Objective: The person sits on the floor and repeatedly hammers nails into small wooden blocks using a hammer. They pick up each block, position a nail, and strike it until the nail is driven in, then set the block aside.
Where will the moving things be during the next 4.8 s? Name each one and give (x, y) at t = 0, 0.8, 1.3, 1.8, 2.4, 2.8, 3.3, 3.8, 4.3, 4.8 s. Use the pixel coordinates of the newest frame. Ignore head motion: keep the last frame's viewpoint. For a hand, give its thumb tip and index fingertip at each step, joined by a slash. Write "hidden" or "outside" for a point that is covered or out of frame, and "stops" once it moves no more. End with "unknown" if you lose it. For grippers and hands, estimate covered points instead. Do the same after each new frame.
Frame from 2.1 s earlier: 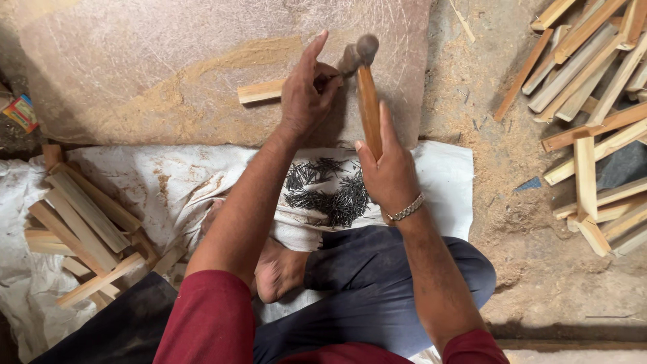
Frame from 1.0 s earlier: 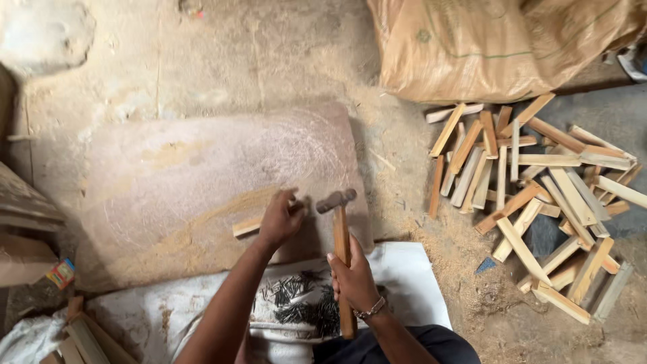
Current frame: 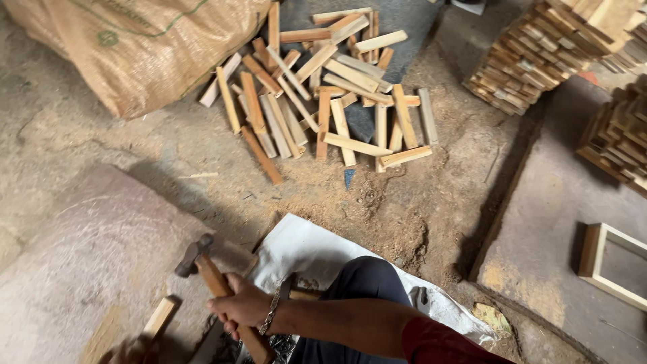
ball-peen hammer with wooden handle: (224, 295) (224, 299) (228, 283) (205, 300) (215, 292) (200, 296) (167, 299) (192, 290) (238, 293) (245, 289)
small pale wooden block: (150, 334) (137, 331) (137, 331) (137, 331) (129, 343) (124, 353) (122, 354) (126, 347) (126, 326) hidden
left hand: (144, 335)/(140, 337) outside/(253, 359) (249, 357)/(247, 344) (148, 322)/(141, 317) (141, 298)/(141, 295) (147, 298)/(133, 294) (152, 294)/(86, 311) (141, 305)/(85, 313) (132, 333)/(98, 322) (191, 219)/(141, 205)
right hand: (209, 307)/(216, 288) (208, 309)/(214, 290) (217, 301)/(221, 263) (199, 318)/(189, 278) (204, 312)/(202, 283) (200, 318)/(194, 278) (179, 320)/(166, 279) (202, 309)/(188, 272) (221, 300)/(223, 287) (222, 289)/(224, 277)

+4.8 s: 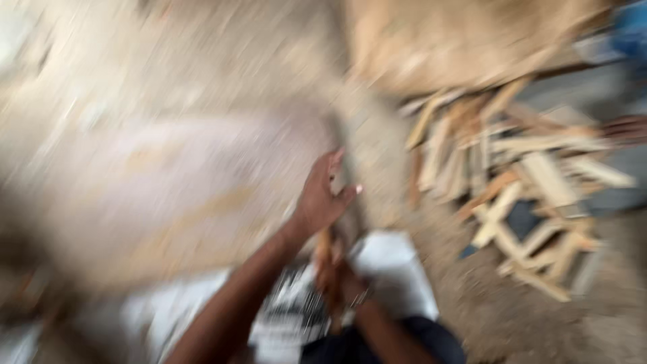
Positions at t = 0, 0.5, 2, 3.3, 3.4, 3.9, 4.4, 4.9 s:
ball-peen hammer with wooden handle: (327, 265) (330, 245) (332, 243) (332, 243) (333, 244) (332, 244) (328, 240) (302, 226)
left hand: (352, 189)/(334, 154) (71, 356)/(45, 363) (301, 296)/(300, 286) (279, 226)/(280, 221) (280, 210)/(280, 206) (279, 198)/(281, 196) (284, 199)/(283, 195) (286, 202)/(263, 178)
right hand: (315, 250)/(318, 243) (322, 242)/(322, 237) (324, 236)/(324, 233) (322, 239)/(323, 232) (323, 239)/(323, 231) (321, 239)/(322, 229) (315, 245)/(325, 223) (297, 242)/(310, 208)

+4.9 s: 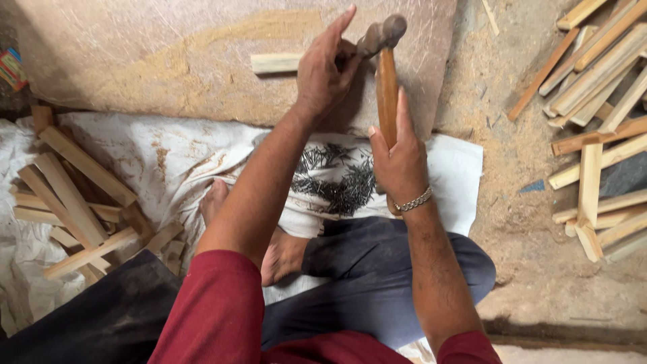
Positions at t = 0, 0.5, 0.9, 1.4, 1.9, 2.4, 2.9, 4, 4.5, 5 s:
ball-peen hammer with wooden handle: (388, 106) (387, 108) (405, 146) (408, 151) (411, 149) (407, 148) (405, 147) (412, 148) (410, 146) (399, 106)
small pale wooden block: (304, 62) (305, 62) (312, 65) (285, 61) (294, 74) (330, 65) (330, 65) (326, 67) (324, 66) (322, 64)
left hand: (360, 58)/(348, 8) (341, 52)/(336, 2) (356, 64)/(366, 30) (259, 23)/(232, 18) (321, 74)/(319, 62) (353, 166)/(346, 157) (347, 181)/(347, 178) (367, 47)/(370, 44) (367, 50)/(370, 48) (374, 59)/(363, 5)
right hand: (373, 126)/(410, 85) (373, 127)/(413, 84) (392, 143)/(415, 110) (397, 142)/(403, 128) (402, 141)/(403, 126) (398, 135)/(398, 121) (397, 136)/(406, 117) (403, 139)/(402, 123) (397, 141)/(405, 119) (384, 124)/(423, 86)

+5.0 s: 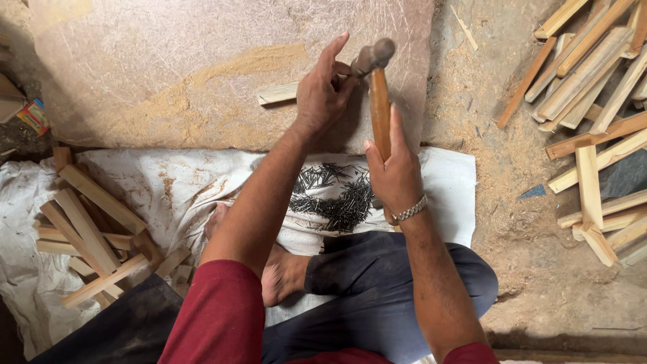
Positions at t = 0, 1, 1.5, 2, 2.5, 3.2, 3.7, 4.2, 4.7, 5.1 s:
ball-peen hammer with wooden handle: (382, 123) (399, 172) (387, 176) (407, 163) (401, 167) stops
small pale wooden block: (306, 90) (315, 91) hidden hidden hidden hidden hidden (634, 75) stops
small yellowish wooden block: hidden hidden hidden hidden (82, 175) (320, 93) stops
left hand: (358, 80)/(341, 34) (331, 93)/(332, 50) (473, 59)/(466, 38) unknown
right hand: (369, 141)/(403, 103) (389, 160)/(390, 153) (383, 168)/(384, 158) (404, 152)/(404, 143) (395, 156)/(396, 145) (402, 158)/(403, 153) (397, 159)/(399, 155) (396, 152)/(398, 143) (394, 152)/(395, 143) (396, 156)/(398, 152)

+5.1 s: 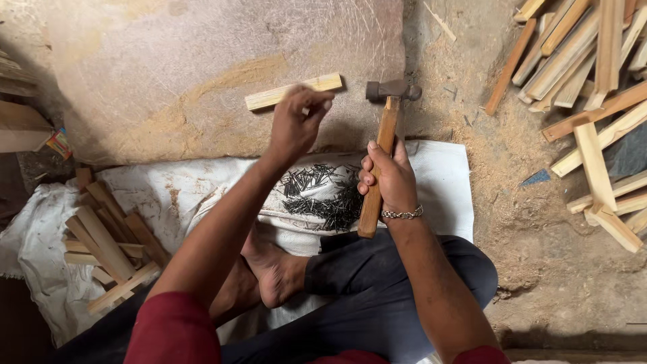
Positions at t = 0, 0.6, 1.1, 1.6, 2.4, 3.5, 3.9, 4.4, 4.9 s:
ball-peen hammer with wooden handle: (381, 156) (383, 155) (382, 136) (379, 107) (362, 115) (387, 155) (388, 155) (385, 156) (382, 154)
small yellowish wooden block: (293, 92) (291, 92) (289, 91) (289, 89) (291, 88) (265, 108) (293, 93) (300, 90) (300, 90)
left hand: (324, 102)/(329, 102) (326, 72)/(333, 67) (338, 77)/(340, 64) (345, 79)/(318, 37) (330, 74)/(305, 31) (246, 105)/(223, 107) (316, 94)/(310, 87) (340, 219)/(332, 209) (339, 207)/(333, 205)
right hand: (372, 145)/(376, 142) (372, 143)/(375, 136) (365, 144)/(395, 112) (363, 131)/(395, 96) (355, 133)/(381, 95) (375, 145)/(379, 129) (377, 145)/(378, 129) (373, 146)/(378, 129) (370, 143)/(373, 130)

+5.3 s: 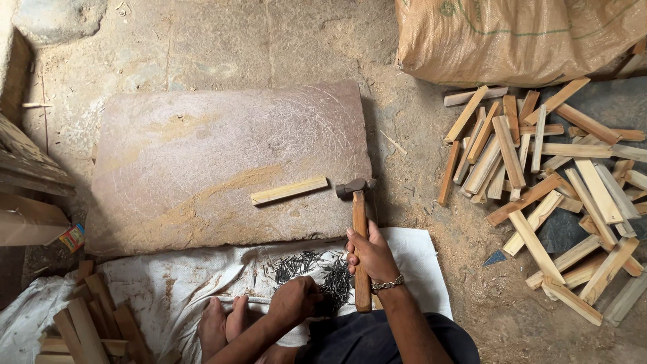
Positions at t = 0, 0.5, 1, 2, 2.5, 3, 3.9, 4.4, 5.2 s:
ball-peen hammer with wooden handle: (360, 241) (361, 242) (363, 241) (359, 237) (344, 208) (348, 210) (348, 254) (341, 258) (353, 242)
left hand: (320, 298)/(312, 295) (320, 298)/(326, 293) (314, 229)/(312, 233) (324, 181)/(325, 175) (328, 182)/(308, 151) (327, 182)/(306, 149) (298, 195)/(297, 168) (395, 152)/(385, 140) (131, 318)/(114, 328)
right hand: (349, 231)/(351, 222) (350, 232)/(352, 221) (351, 234)/(357, 222) (345, 235)/(358, 212) (336, 223)/(357, 192) (340, 226)/(361, 194) (340, 243)/(344, 245) (335, 245)/(336, 249) (346, 233)/(348, 230)

